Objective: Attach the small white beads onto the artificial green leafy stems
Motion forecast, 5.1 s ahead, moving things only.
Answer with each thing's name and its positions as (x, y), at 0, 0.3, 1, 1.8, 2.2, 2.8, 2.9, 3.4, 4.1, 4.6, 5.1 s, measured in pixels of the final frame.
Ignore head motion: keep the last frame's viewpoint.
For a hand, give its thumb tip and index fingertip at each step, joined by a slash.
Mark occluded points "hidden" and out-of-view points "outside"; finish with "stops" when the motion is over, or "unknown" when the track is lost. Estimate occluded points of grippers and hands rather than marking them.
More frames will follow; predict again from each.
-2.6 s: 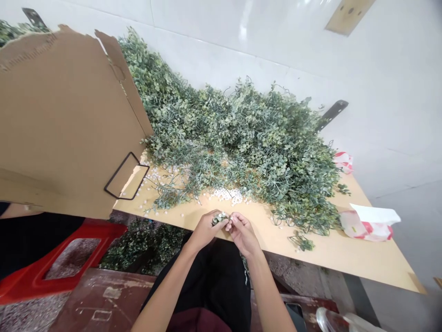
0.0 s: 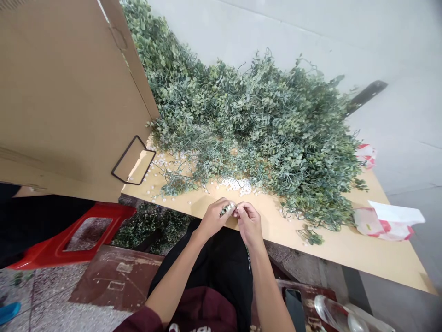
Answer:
green leafy sprig with white beads: (227, 209) (227, 210) (227, 209) (226, 207) (224, 207) (226, 207) (226, 207) (175, 237) hidden hidden hidden
green leafy sprig: hidden hidden hidden hidden hidden hidden hidden (299, 211) (279, 223) (224, 236) (208, 237)
left hand: (234, 207)/(236, 210) (234, 208)/(236, 213) (235, 208)/(236, 212) (235, 207)/(231, 213) (232, 207)/(227, 213) (233, 208)/(231, 209) (233, 207)/(232, 208) (184, 236)/(180, 226) (209, 247)/(212, 237) (220, 238)/(220, 234) (208, 229)/(210, 233)
right hand: (240, 207)/(238, 209) (239, 207)/(238, 210) (240, 206)/(239, 209) (238, 208)/(238, 208) (238, 211)/(232, 206) (240, 212)/(234, 207) (240, 212)/(234, 207) (292, 221)/(295, 213) (284, 239)/(282, 242) (247, 245)/(244, 249) (243, 195)/(241, 195)

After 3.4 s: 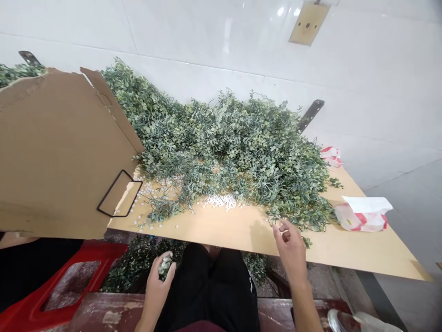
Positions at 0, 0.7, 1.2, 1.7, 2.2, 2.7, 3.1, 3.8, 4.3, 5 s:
green leafy sprig: (278, 217) (258, 232) (209, 255) (195, 259) (207, 277) (210, 257) (213, 250) (217, 226) (224, 230) (220, 227)
left hand: (173, 264)/(170, 254) (198, 271)/(202, 260) (205, 258)/(208, 255) (193, 251)/(197, 255) (205, 265)/(209, 283) (204, 257)/(207, 248) (207, 255)/(210, 251) (211, 230)/(221, 229) (221, 227)/(224, 232) (217, 225)/(219, 234)
right hand: (273, 228)/(275, 220) (263, 247)/(263, 251) (231, 260)/(229, 265) (227, 210)/(225, 211) (242, 206)/(238, 203) (216, 273)/(217, 267) (222, 257)/(225, 267) (243, 233)/(237, 233) (232, 224)/(229, 220) (225, 224)/(222, 225)

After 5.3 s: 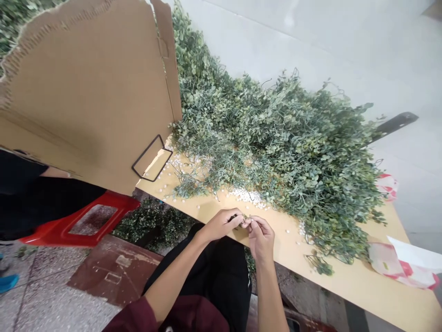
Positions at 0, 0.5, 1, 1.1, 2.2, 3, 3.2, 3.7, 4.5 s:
right hand: (253, 221)/(251, 218) (252, 224)/(251, 223) (249, 224)/(246, 225) (249, 224)/(246, 225) (250, 223)/(247, 227) (251, 223)/(249, 219) stops

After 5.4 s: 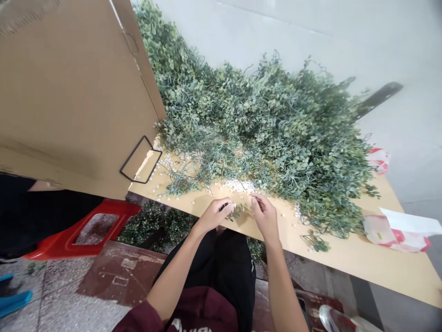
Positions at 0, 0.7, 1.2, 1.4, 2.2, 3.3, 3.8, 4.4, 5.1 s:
green leafy sprig: (235, 212) (243, 219) (240, 220) (240, 220) (238, 219) (239, 220) (237, 221) (237, 220) (235, 218)
left hand: (235, 204)/(231, 214) (242, 219)/(243, 218) (241, 216)/(241, 216) (242, 218)/(244, 219) (238, 215)/(241, 217) (238, 216)/(240, 220) (237, 213)/(239, 217) stops
right hand: (251, 201)/(248, 196) (253, 205)/(254, 208) (247, 215)/(246, 217) (247, 215)/(247, 217) (246, 213)/(245, 217) (243, 214)/(243, 219) (242, 212)/(241, 216) (244, 214)/(241, 213) (242, 216)/(240, 211)

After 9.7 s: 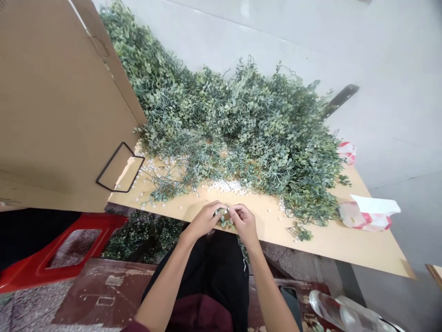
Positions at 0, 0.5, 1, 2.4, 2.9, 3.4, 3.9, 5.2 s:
green leafy sprig: (225, 218) (223, 216) (218, 197) (234, 213) (231, 226) (231, 227) (232, 226) (235, 218)
left hand: (225, 211)/(230, 210) (221, 209)/(226, 207) (219, 204)/(218, 191) (231, 203)/(237, 202) (233, 209)/(227, 219) (235, 213)/(232, 225) (237, 213)/(233, 224) (235, 211)/(233, 221)
right hand: (231, 209)/(230, 212) (230, 214)/(224, 210) (247, 198)/(246, 194) (241, 211)/(240, 211) (237, 219)/(234, 217) (239, 215)/(238, 215) (240, 213)/(239, 215) (239, 209)/(238, 211)

